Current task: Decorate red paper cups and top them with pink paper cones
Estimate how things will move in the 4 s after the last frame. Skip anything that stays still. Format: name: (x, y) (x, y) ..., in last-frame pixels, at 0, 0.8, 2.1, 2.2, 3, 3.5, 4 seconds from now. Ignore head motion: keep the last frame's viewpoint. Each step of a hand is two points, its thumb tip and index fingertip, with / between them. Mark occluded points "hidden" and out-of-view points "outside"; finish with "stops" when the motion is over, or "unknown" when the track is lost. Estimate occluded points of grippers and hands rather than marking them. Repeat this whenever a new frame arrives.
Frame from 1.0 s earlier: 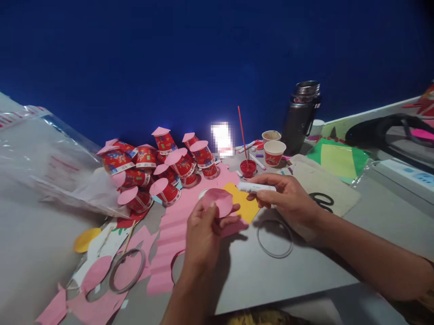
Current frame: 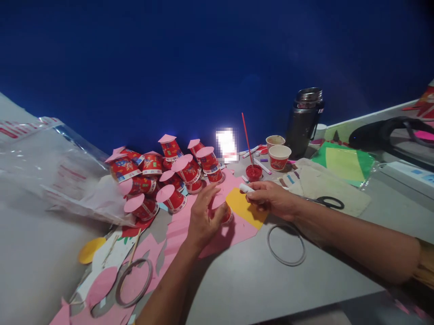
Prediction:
white glue stick: (247, 190) (231, 190) (233, 194) (233, 194) (231, 196) (237, 185) (234, 192)
left hand: (222, 203)/(222, 190) (221, 210)/(213, 189) (214, 206)/(213, 197) (214, 207)/(213, 197) (209, 204)/(211, 196) (214, 205)/(212, 192) (217, 205)/(215, 193)
right hand: (245, 199)/(247, 198) (221, 195)/(229, 199) (220, 204)/(217, 193) (220, 205)/(216, 194) (219, 205)/(215, 195) (223, 192)/(222, 187) (222, 201)/(220, 192)

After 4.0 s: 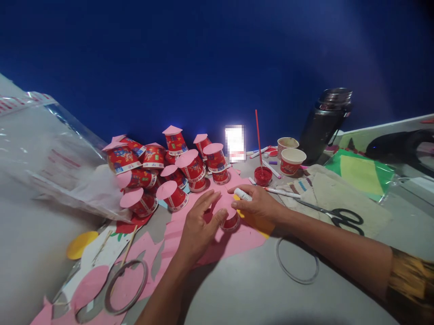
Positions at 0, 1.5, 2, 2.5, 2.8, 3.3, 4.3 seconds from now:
red paper cup: (230, 221) (228, 223) (229, 224) (229, 223) (229, 222) (228, 222) (219, 219)
left hand: (225, 208)/(222, 194) (218, 203)/(211, 218) (221, 210)/(211, 224) (226, 213)/(213, 225) (223, 210)/(211, 224) (218, 208)/(215, 206) (224, 217)/(219, 195)
right hand: (230, 204)/(227, 194) (229, 202)/(226, 196) (229, 212)/(228, 200) (228, 208)/(226, 195) (230, 199)/(233, 199) (230, 194)/(233, 195) (238, 198)/(247, 204)

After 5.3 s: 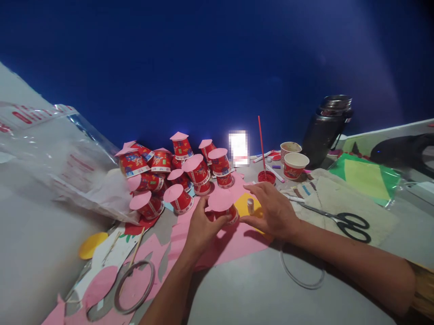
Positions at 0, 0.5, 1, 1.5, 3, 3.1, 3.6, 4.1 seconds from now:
left hand: (231, 214)/(220, 197) (236, 219)/(218, 197) (232, 216)/(223, 191) (229, 216)/(223, 193) (230, 216)/(220, 191) (230, 216)/(220, 191) (231, 215)/(216, 189) (235, 217)/(216, 186)
right hand: (241, 217)/(242, 190) (247, 208)/(242, 195) (246, 209)/(241, 196) (248, 208)/(242, 196) (228, 211)/(227, 196) (228, 211)/(227, 197) (228, 211)/(227, 198) (236, 193)/(234, 183)

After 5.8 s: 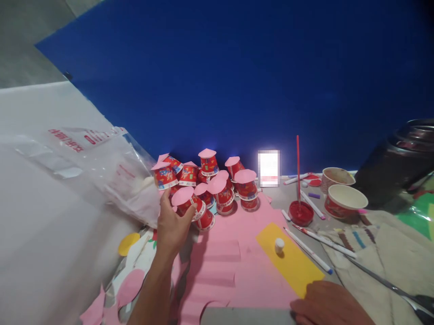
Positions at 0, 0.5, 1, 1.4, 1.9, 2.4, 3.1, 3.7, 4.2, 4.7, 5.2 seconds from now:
white glue stick: (279, 246) (279, 246) (279, 246) (279, 246) (279, 246) (287, 237) (340, 216) (332, 218) stops
creased pink paper sheet: (212, 271) (212, 271) (212, 271) (212, 271) (212, 271) (212, 271) (212, 271) (212, 271) (212, 271) (211, 272) (217, 279)
left hand: (194, 203)/(172, 187) (197, 204)/(177, 190) (195, 204)/(174, 190) (194, 205)/(171, 190) (253, 273)/(252, 259) (270, 267)/(276, 271) (293, 302)/(291, 271) (294, 303)/(292, 273) (281, 279)/(282, 257) (210, 255)/(207, 241) (211, 259)/(211, 259)

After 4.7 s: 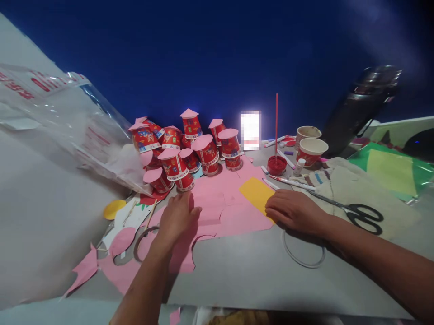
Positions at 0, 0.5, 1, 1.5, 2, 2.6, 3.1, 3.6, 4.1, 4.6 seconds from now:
red paper cup: (311, 152) (311, 152) (311, 152) (311, 147) (256, 175) (239, 191) (238, 193) (233, 190) (235, 191) (237, 191)
white marker with blue end: (272, 184) (272, 184) (272, 184) (272, 184) (272, 184) (272, 184) (272, 184) (272, 184) (278, 184) (284, 171)
creased pink paper sheet: (199, 218) (204, 222) (230, 216) (244, 210) (200, 212) stops
left hand: (197, 205)/(194, 196) (198, 207)/(198, 207) (221, 197)/(222, 205) (243, 190)/(243, 193) (254, 192)/(255, 180) (237, 189)/(237, 181) (233, 183)/(241, 181) (230, 182)/(238, 179) (231, 182)/(240, 179) (232, 182)/(241, 180)
right hand: (268, 209)/(269, 215) (268, 210)/(268, 214) (267, 209)/(266, 212) (322, 150)/(322, 154) (272, 183)/(278, 196) (261, 205)/(265, 204) (308, 158)/(309, 169) (304, 184)/(306, 187) (284, 191)/(291, 192) (290, 176)/(289, 177)

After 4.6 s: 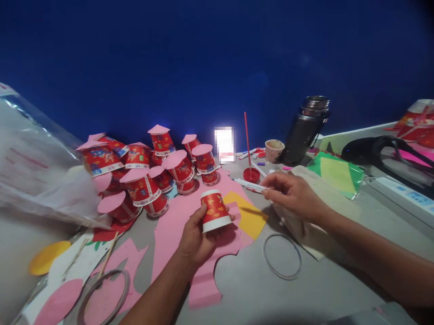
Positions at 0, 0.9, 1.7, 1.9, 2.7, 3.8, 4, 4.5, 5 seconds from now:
red paper cup: (214, 211) (219, 216) stops
white marker with blue end: (256, 188) (243, 228) (237, 234) (236, 234) (236, 241) (242, 234) stops
left hand: (208, 202)/(218, 198) (211, 204)/(222, 203) stops
right hand: (262, 191)/(262, 192) (249, 227)/(246, 227) (249, 228)/(245, 229) (248, 228)/(246, 229) (249, 235)/(246, 237) (249, 233)/(245, 234) (249, 233)/(244, 232) stops

